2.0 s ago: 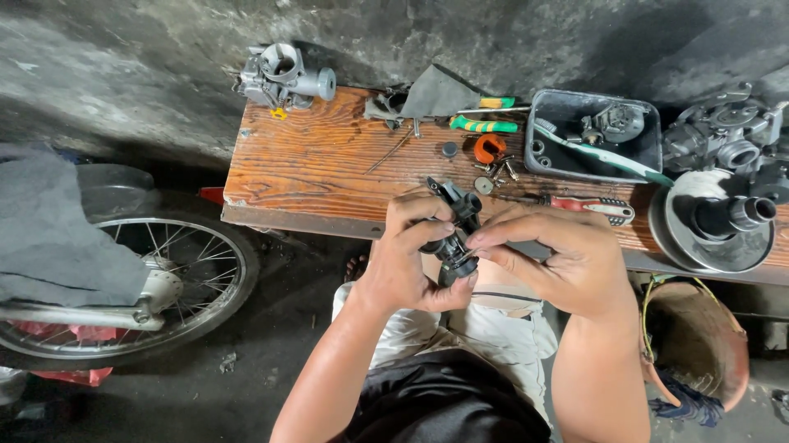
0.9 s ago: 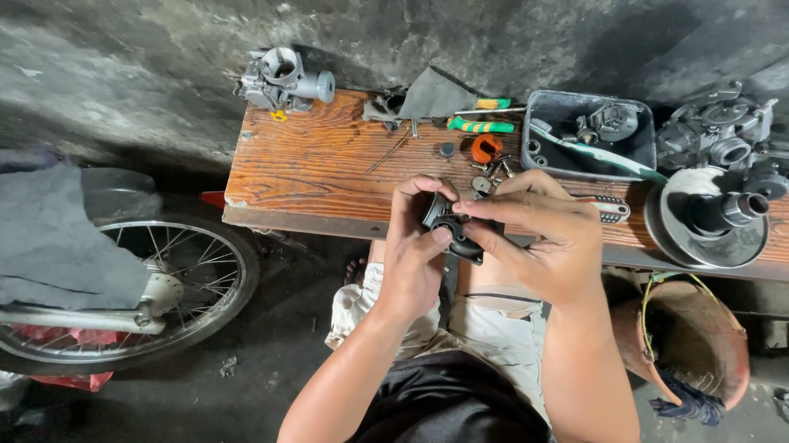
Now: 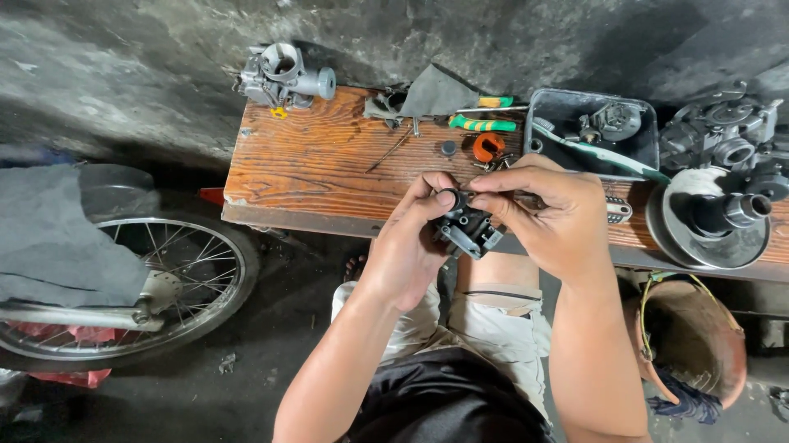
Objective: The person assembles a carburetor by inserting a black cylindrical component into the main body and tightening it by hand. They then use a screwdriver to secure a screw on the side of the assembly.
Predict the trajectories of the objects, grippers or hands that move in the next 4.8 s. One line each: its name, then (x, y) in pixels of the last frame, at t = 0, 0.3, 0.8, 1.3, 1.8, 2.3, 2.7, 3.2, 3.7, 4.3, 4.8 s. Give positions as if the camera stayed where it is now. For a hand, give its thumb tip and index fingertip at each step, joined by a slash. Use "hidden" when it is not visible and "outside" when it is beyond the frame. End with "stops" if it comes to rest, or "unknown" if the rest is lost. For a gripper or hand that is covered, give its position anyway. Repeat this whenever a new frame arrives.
grey metal carburetor body: (467, 229) (466, 230) (467, 227) (469, 233) (468, 236) (470, 235) (470, 233) (467, 218) (464, 218) (464, 218) (453, 211)
left hand: (450, 195)/(450, 190) (452, 195)/(454, 192) (447, 194)/(449, 192) (442, 186)/(455, 192) (436, 186)/(464, 196) (438, 186)/(457, 190) (439, 188)/(452, 192) (438, 186)/(444, 190) (442, 190)/(440, 189) (451, 196)/(453, 192) (447, 196)/(449, 192)
right hand: (474, 197)/(477, 187) (472, 199)/(478, 190) (474, 195)/(473, 190) (472, 197)/(470, 190) (466, 202)/(464, 198) (468, 204)/(470, 201) (472, 200)/(468, 196) (449, 217)/(464, 186) (454, 215)/(471, 204) (458, 220)/(475, 211) (453, 217)/(466, 211)

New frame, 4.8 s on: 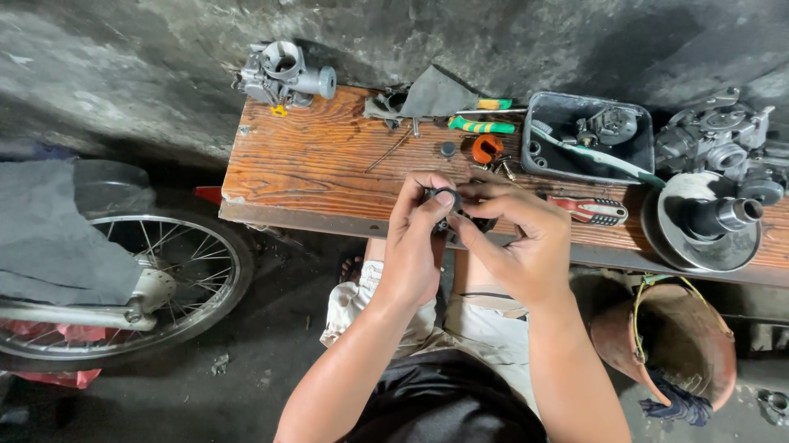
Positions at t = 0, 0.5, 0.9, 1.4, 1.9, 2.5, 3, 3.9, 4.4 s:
grey metal carburetor body: (454, 213) (449, 201) (444, 198) (438, 201) (430, 199) (438, 201) (436, 206) (436, 204) (427, 193)
black cylindrical component with spring: (446, 201) (449, 205) (444, 209) (444, 215) (450, 224) (456, 220) (467, 221) (454, 197) (448, 193)
left hand: (448, 198)/(450, 195) (459, 204)/(444, 187) (447, 204)/(427, 190) (450, 209)/(424, 196) (462, 227)/(417, 202) (457, 231)/(416, 178) (454, 227)/(424, 167) (463, 215)/(441, 159) (452, 200)/(429, 155)
right hand: (454, 220)/(467, 214) (457, 216)/(468, 223) (453, 221)/(459, 216) (448, 218)/(461, 201) (463, 236)/(469, 217) (477, 224)/(476, 214) (484, 222)/(484, 209) (462, 200)/(470, 190) (456, 194)/(461, 186)

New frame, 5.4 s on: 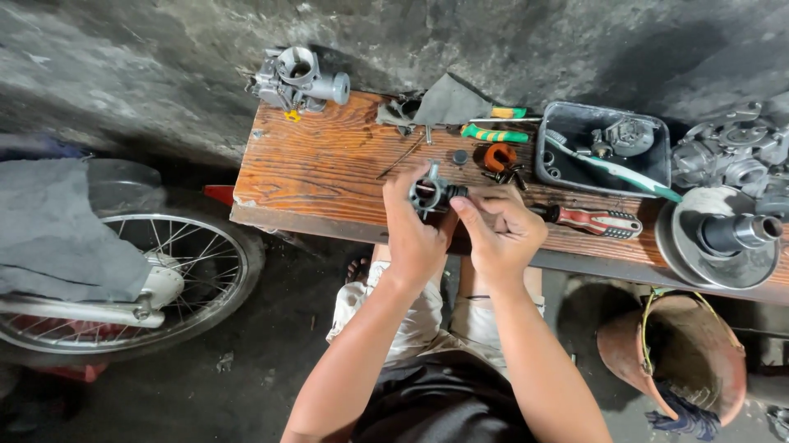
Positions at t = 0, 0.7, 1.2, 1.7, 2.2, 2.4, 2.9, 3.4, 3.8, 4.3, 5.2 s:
grey metal carburetor body: (430, 193) (445, 181) (443, 184) (448, 187) (453, 187) stops
black cylindrical component with spring: (457, 193) (475, 184) (472, 186) (476, 191) (484, 189) (483, 184) stops
left hand: (456, 196)/(424, 169) (472, 186)/(442, 161) (468, 192)/(439, 166) (478, 189)/(448, 169) (480, 192)/(457, 175) stops
right hand: (455, 203)/(474, 211) (470, 192)/(487, 189) (466, 192)/(484, 191) (470, 202)/(489, 198) (480, 202)/(498, 198) (480, 199)/(498, 197) (480, 194)/(496, 195) (481, 195)/(495, 194) (484, 194)/(499, 197) (486, 190)/(500, 196) (482, 189)/(495, 192)

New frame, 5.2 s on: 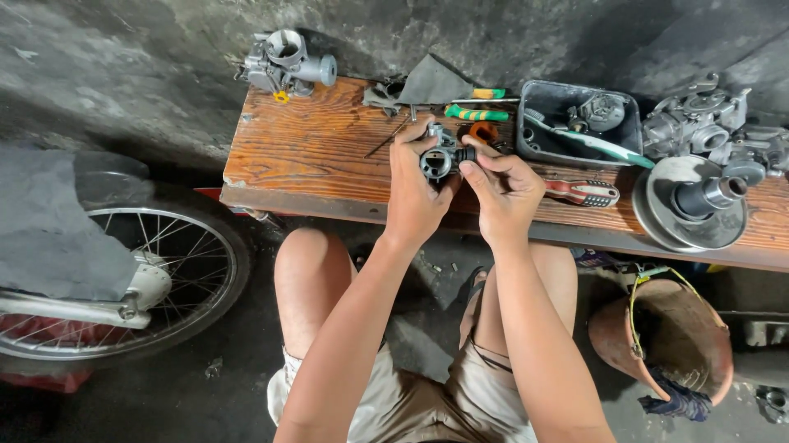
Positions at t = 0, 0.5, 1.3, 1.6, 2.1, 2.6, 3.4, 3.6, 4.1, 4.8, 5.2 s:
grey metal carburetor body: (438, 158) (436, 151) (480, 91) (476, 93) (462, 84) (461, 85) (460, 90) (461, 92) (459, 91) stops
black cylindrical component with spring: (466, 155) (465, 148) (504, 98) (501, 108) (487, 93) (488, 88) (497, 100) (496, 101) (494, 96) stops
left hand: (460, 167)/(437, 142) (465, 162)/(435, 131) (512, 123)/(499, 71) (506, 120)/(489, 71) (492, 104)/(475, 64) (490, 109)/(474, 68) (496, 106)/(471, 62) (493, 110)/(474, 60) (493, 107)/(472, 61) (489, 105)/(470, 64) (487, 103)/(466, 62)
right hand: (462, 162)/(475, 165) (464, 164)/(494, 132) (513, 107)/(522, 87) (511, 110)/(514, 97) (480, 135)/(506, 90) (481, 136)/(503, 100) (508, 111)/(509, 88) (499, 110)/(505, 91) (494, 107)/(504, 84) (484, 118)/(500, 86) (483, 112)/(496, 86)

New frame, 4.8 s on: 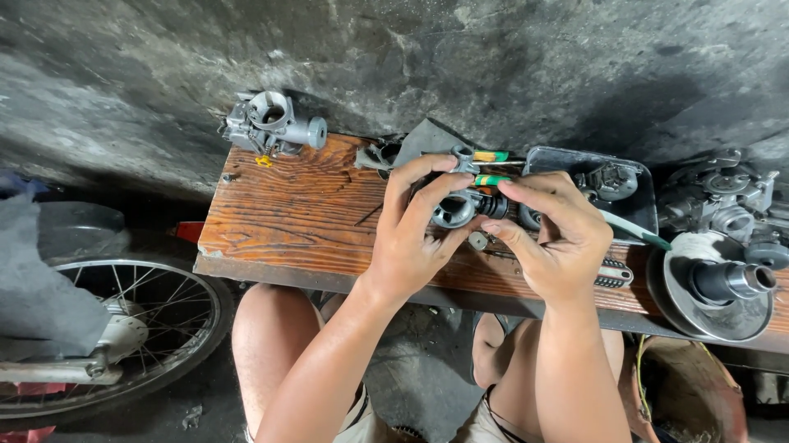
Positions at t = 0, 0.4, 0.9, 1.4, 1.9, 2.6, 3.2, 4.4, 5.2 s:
grey metal carburetor body: (455, 201) (452, 199) (443, 180) (389, 180) (385, 179) (452, 235) (469, 245) (456, 213) (442, 204)
black cylindrical component with spring: (493, 206) (492, 204) (474, 200) hidden hidden hidden hidden hidden hidden
black metal lever bracket: hidden hidden hidden (430, 241) (442, 227) (495, 213) (498, 213) (478, 219) (460, 218)
left hand: (491, 211)/(471, 177) (489, 208)/(466, 174) (452, 195)/(440, 141) (368, 162)/(376, 140) (365, 166)/(374, 143) (433, 179)/(469, 197) (456, 187)/(485, 215) (451, 207)/(456, 181) (447, 219)/(438, 180)
right hand: (486, 219)/(504, 188) (484, 216)/(500, 188) (480, 209)/(489, 181) (466, 204)/(460, 196) (439, 238)/(441, 221) (492, 232)/(494, 206) (499, 229)/(502, 208) (478, 248)/(487, 228) (464, 247)/(480, 234)

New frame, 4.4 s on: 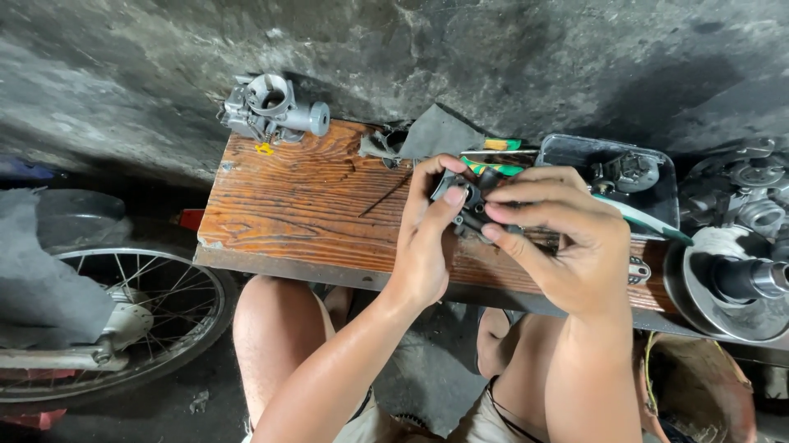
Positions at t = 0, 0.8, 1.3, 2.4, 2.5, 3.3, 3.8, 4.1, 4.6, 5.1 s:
grey metal carburetor body: (461, 203) (447, 193) (439, 185) (429, 192) (439, 194) (446, 190) (436, 191) (431, 190) (428, 188) (425, 184)
black metal lever bracket: (485, 209) (466, 208) (459, 195) (447, 196) (458, 197) (465, 192) (453, 193) (449, 194) (446, 194) (443, 188)
small metal screw: hidden hidden hidden hidden hidden hidden hidden hidden (487, 207) (468, 205)
left hand: (457, 196)/(462, 169) (452, 209)/(444, 168) (463, 203)/(434, 161) (402, 200)/(407, 168) (411, 202)/(416, 169) (416, 200)/(424, 166) (411, 191)/(420, 169) (406, 190)/(415, 168) (403, 186)/(415, 168) (400, 185)/(412, 168)
right hand: (485, 240)/(494, 219) (470, 238)/(487, 225) (468, 223)/(479, 182) (565, 273)/(564, 255) (572, 276)/(569, 253) (538, 273)/(531, 258) (495, 236)/(487, 233) (490, 232)/(488, 235) (492, 217)/(491, 209) (481, 224)/(475, 215)

